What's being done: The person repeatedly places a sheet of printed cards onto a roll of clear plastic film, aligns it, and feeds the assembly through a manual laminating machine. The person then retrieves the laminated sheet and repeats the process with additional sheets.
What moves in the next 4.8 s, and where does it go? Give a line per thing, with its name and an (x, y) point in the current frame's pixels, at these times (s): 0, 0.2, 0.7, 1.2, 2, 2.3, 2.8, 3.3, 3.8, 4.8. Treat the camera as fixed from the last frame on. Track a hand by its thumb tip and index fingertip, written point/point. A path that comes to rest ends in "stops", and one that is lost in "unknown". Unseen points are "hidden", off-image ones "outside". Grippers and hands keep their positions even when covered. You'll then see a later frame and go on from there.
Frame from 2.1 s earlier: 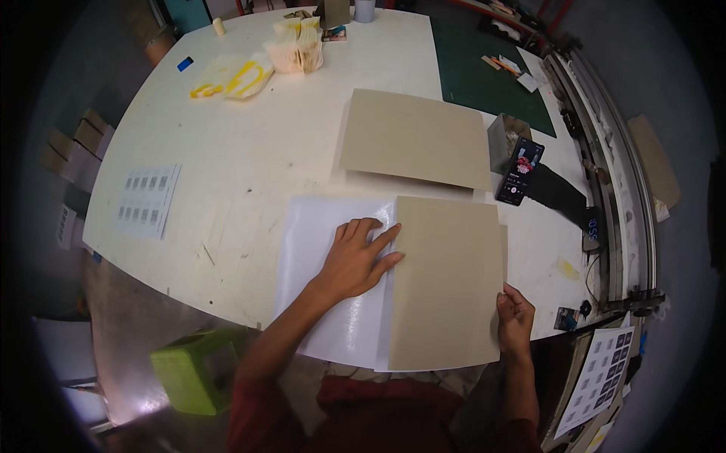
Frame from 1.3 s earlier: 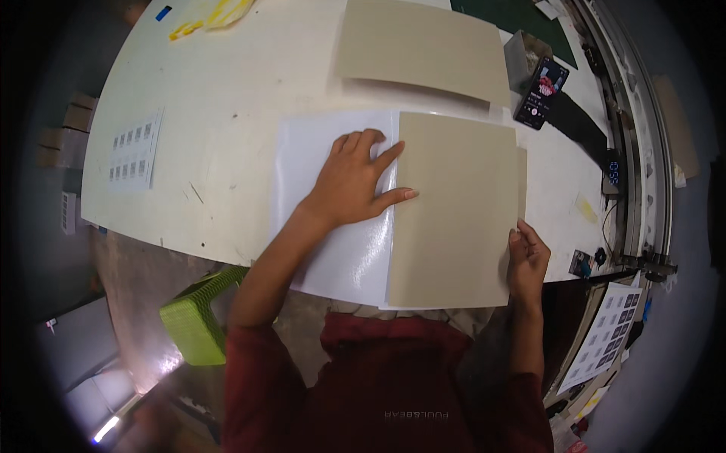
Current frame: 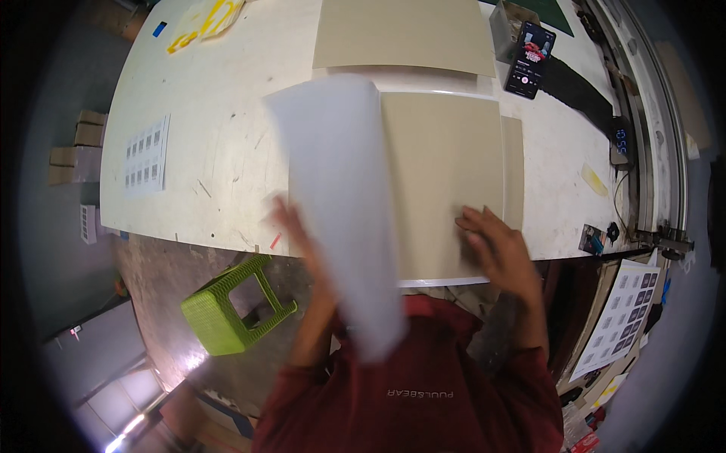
glossy printed QR card sheet: (346, 204) (439, 188) (430, 195) stops
glossy printed QR card sheet: (617, 316) (617, 316) (617, 316) (617, 316) (602, 310) (602, 313) (630, 327) (606, 305) (606, 305) (609, 333)
left hand: (383, 254)/(306, 207) (430, 248)/(392, 171) (466, 162)/(431, 98) (487, 153)/(467, 93) unknown
right hand: (478, 233)/(477, 207) (541, 217)/(547, 195) unknown

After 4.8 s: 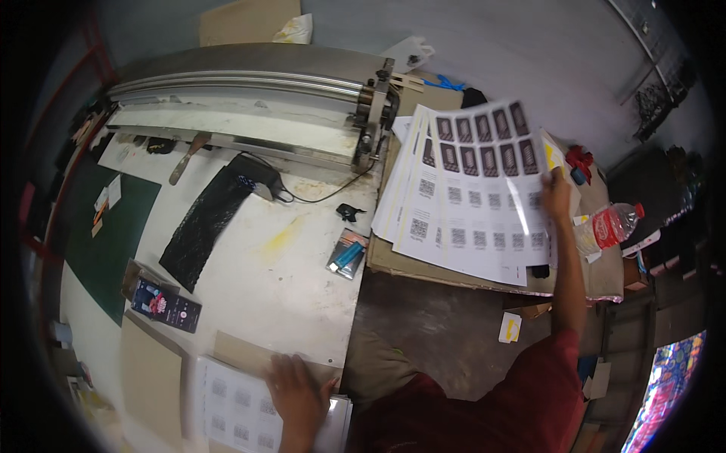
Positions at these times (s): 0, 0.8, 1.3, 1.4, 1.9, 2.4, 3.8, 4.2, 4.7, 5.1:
glossy printed QR card sheet: (476, 187) outside (244, 91) (235, 97) (123, 201) hidden outside outside outside outside
tan cardboard sheet: (152, 376) (152, 376) (152, 376) (152, 376) (152, 376) hidden (157, 355) (273, 393) stops
left hand: (333, 382)/(294, 360) (287, 173)/(272, 160) (236, 107)/(236, 117) (225, 122)/(221, 128) (77, 248)/(83, 237) unknown
right hand: (545, 180)/(551, 178) (428, 16)/(428, 12) (382, 27)/(389, 35) (390, 29)/(397, 33) (250, 117)/(233, 104) (109, 386)/(86, 372) (163, 352)/(149, 329) (271, 371)/(260, 353) stops

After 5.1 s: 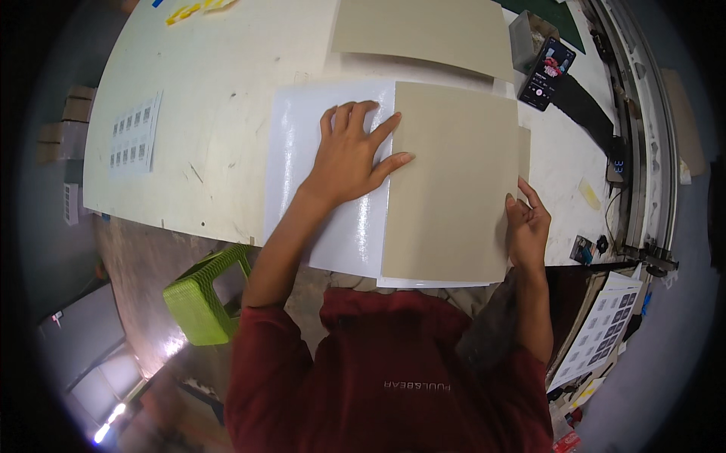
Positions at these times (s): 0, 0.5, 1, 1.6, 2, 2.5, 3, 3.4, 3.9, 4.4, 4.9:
glossy printed QR card sheet: (357, 217) (355, 219) (340, 139) (359, 183) (334, 203) (451, 188) (448, 188) (448, 189) (442, 194) (445, 189) (455, 189)
left hand: (408, 160)/(394, 117) (408, 188)/(395, 117) (402, 234)/(397, 168) (364, 294)/(366, 280) (380, 266)/(374, 234) (446, 246)/(421, 173) (445, 232)/(408, 165) (448, 250)/(405, 166) (448, 246)/(407, 169) unknown
right hand: (508, 197)/(512, 179) (510, 199)/(517, 180) (450, 240)/(462, 214) (453, 246)/(465, 217) (462, 248)/(471, 219) (457, 267)/(469, 214) (449, 262)/(460, 216) (422, 151)/(428, 103) (428, 189)/(438, 138) (456, 152)/(489, 111) (515, 206)/(524, 171)

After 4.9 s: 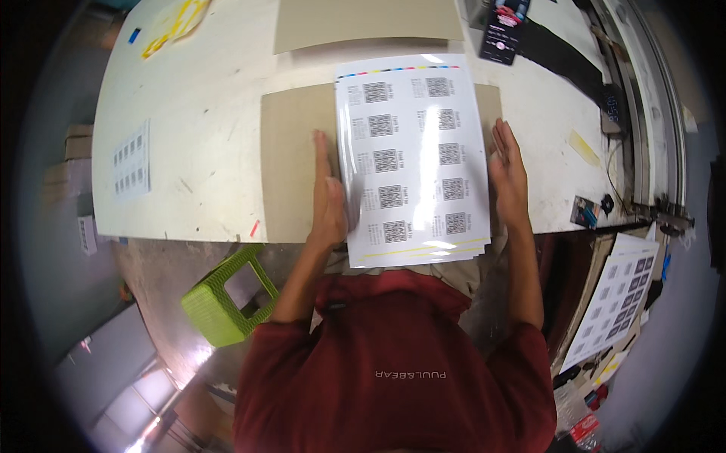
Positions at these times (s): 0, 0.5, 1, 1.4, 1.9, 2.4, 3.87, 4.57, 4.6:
glossy printed QR card sheet: (413, 161) (407, 160) (410, 163) (411, 166) (418, 163) (428, 172) (506, 191) stops
glossy printed QR card sheet: (610, 304) (610, 304) (610, 304) (610, 304) (610, 304) (610, 304) (595, 295) hidden hidden
left hand: (356, 182)/(334, 134) (366, 199)/(341, 134) (372, 142)/(329, 113) (352, 117)/(333, 97) (369, 220)/(351, 166) (448, 109)/(421, 58) (294, 154)/(273, 132) (612, 139)/(623, 128) (621, 139)/(629, 129)
right hand: (487, 169)/(497, 131) (463, 191)/(480, 125) (485, 128)/(491, 103) (488, 120)/(477, 97) (501, 208)/(501, 163) (427, 278)/(418, 257) (607, 340)/(605, 350) unknown

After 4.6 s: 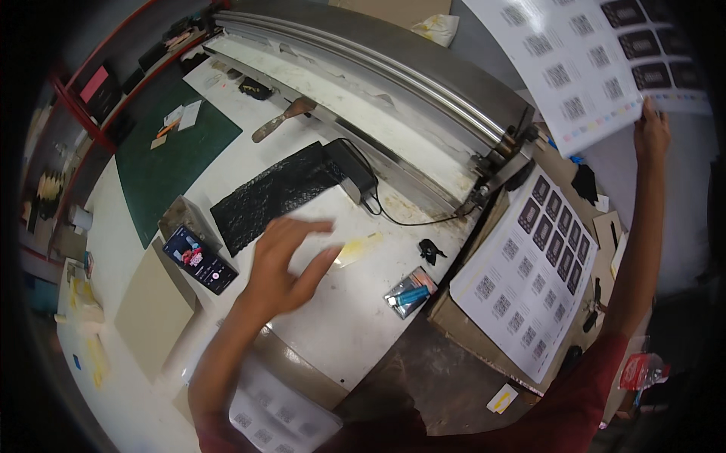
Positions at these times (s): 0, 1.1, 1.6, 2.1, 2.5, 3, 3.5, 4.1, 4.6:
glossy printed QR card sheet: (601, 54) (290, 124) outside (235, 422) (234, 427) (228, 436) (251, 451) stops
tan cardboard sheet: (153, 308) (153, 308) (153, 308) (153, 308) (155, 308) (122, 299) (269, 384) stops
left hand: (327, 251)/(324, 228) (222, 174)/(225, 157) unknown
right hand: (646, 101)/(648, 96) (434, 152)/(434, 129) (305, 452)/(243, 439) (212, 356)/(197, 348) (185, 333)/(158, 317) (163, 338)/(148, 320) (296, 383)/(291, 360) stops

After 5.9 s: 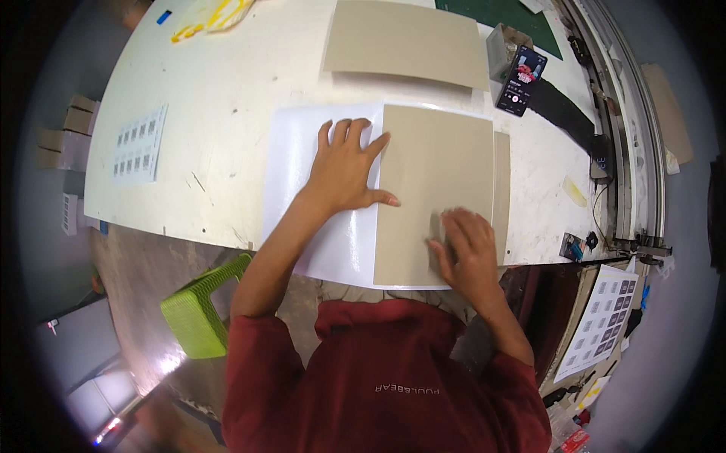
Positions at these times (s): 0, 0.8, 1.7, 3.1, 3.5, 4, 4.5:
glossy printed QR card sheet: (349, 232) (450, 193) (425, 187) (469, 185) (490, 195) (556, 233) (556, 233)
glossy printed QR card sheet: (599, 319) (599, 319) (599, 319) (599, 319) (599, 319) (584, 313) (581, 313)
left hand: (395, 200)/(385, 131) (427, 244)/(391, 175) (442, 243)/(396, 187) (423, 243)/(388, 189) (400, 234)/(370, 185) (404, 203)/(370, 155) (476, 246)/(485, 202)
right hand: (442, 238)/(452, 216) (511, 221)/(515, 199) (444, 250)/(454, 209) (433, 169)/(462, 130) (453, 281)/(475, 241) (592, 349)/(584, 367) (590, 352)/(585, 368)

